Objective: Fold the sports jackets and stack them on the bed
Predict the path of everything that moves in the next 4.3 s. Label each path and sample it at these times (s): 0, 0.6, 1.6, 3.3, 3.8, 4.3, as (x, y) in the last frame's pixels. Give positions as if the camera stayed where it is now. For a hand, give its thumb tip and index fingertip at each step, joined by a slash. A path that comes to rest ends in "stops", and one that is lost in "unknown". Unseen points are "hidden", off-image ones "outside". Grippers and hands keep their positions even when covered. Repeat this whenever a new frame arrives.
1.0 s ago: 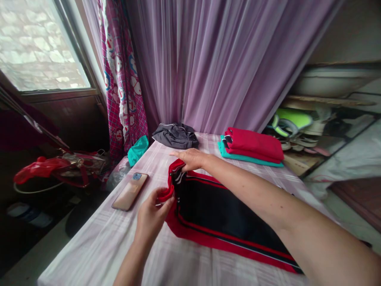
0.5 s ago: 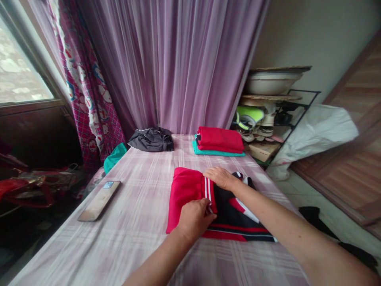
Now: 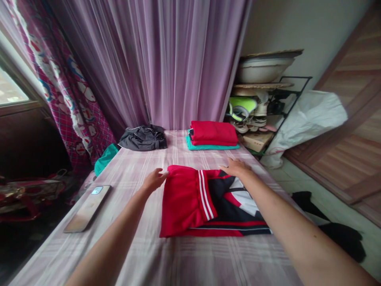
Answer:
red and black sports jacket: (211, 203) (175, 186) (173, 197) (175, 187) (173, 190) (173, 191)
left hand: (168, 173)/(163, 171) (150, 198)/(144, 197) (142, 215)/(142, 205) unknown
right hand: (220, 167)/(227, 160) (168, 143)/(166, 132) (210, 213)/(209, 211) (193, 167)/(199, 162) (173, 176)/(174, 169) (173, 177)/(176, 169)

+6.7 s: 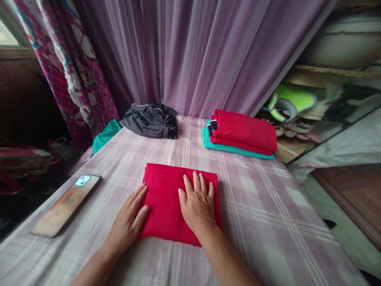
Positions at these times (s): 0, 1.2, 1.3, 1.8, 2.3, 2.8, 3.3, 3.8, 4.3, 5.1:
red and black sports jacket: (179, 203) (175, 203) (175, 204) (179, 203) (178, 202) (215, 145) (242, 119) stops
dark grey and teal sports jacket: (150, 121) (150, 121) (150, 121) (150, 121) (150, 121) (150, 121) (150, 121) (150, 121) (148, 119) (164, 169)
left hand: (145, 206)/(148, 187) (151, 205)/(153, 190) (150, 204)/(153, 190) (146, 191)/(142, 185) (149, 186)/(149, 185) (193, 128)/(190, 121) (215, 130)/(212, 120) (158, 137)/(159, 130) (155, 132)/(155, 133) (193, 213)/(192, 205)
right hand: (180, 189)/(184, 175) (187, 188)/(188, 177) (187, 189)/(187, 177) (217, 207)/(217, 207) (211, 206)/(211, 206) (246, 147)/(244, 143) (239, 128)/(243, 120) (223, 165)/(223, 153) (218, 178)/(216, 171) (219, 176)/(213, 180)

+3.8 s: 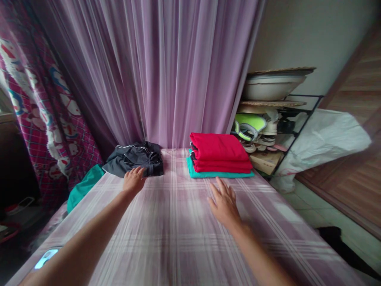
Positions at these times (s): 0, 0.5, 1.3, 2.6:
dark grey and teal sports jacket: (135, 159) (134, 160) (152, 216) (184, 216)
left hand: (145, 178)/(145, 169) (142, 172)/(142, 173) (190, 269)/(189, 257) (134, 194)/(132, 195)
right hand: (213, 195)/(210, 182) (212, 210)/(208, 203) (211, 210)/(207, 215) (203, 205)/(201, 192)

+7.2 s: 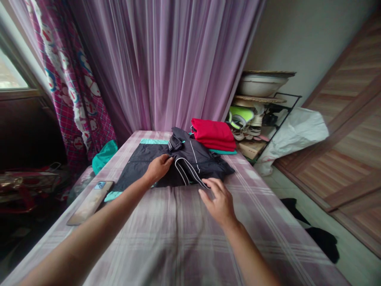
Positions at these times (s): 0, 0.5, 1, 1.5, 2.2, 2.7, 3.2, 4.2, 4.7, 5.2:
dark grey and teal sports jacket: (173, 165) (173, 167) (171, 167) (169, 169) (173, 170) (173, 170) (173, 174) stops
left hand: (174, 157)/(172, 162) (173, 158)/(174, 162) (158, 198)/(165, 189) (159, 200)/(164, 192) (161, 200)/(166, 194) (162, 200)/(167, 193) (162, 207)/(166, 201) (159, 189)/(158, 179) (135, 170)/(130, 168) (134, 167)/(129, 169)
right hand: (202, 188)/(201, 179) (222, 162)/(220, 163) (248, 198)/(246, 197) (210, 209)/(215, 216) (227, 183)/(229, 182) (206, 209)/(201, 205) (218, 213)/(216, 216) (200, 173)/(200, 166) stops

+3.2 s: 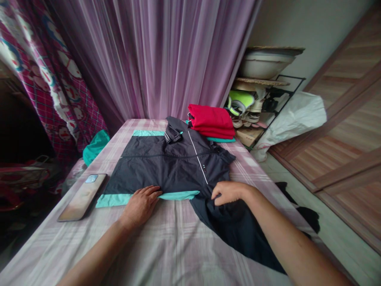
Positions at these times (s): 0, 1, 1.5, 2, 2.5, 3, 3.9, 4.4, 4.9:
left hand: (159, 200)/(163, 193) (155, 181)/(154, 171) (129, 162)/(124, 160) (128, 159)/(122, 161) (128, 156)/(121, 156) (154, 170)/(152, 161) unknown
right hand: (217, 203)/(215, 206) (198, 163)/(198, 156) (199, 163)/(200, 157) (199, 162)/(200, 156) (198, 163)/(200, 156) (199, 163)/(200, 156) (210, 162)/(212, 156) (204, 170)/(205, 163) unknown

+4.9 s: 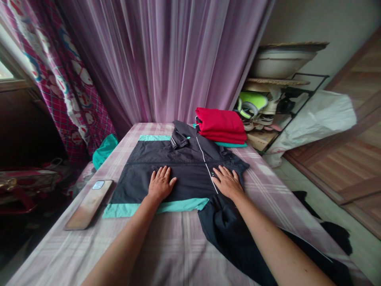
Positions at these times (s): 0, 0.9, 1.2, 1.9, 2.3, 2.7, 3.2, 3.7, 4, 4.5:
left hand: (174, 178)/(170, 168) (144, 183)/(139, 173) (145, 183)/(140, 173) (143, 186)/(139, 175) stops

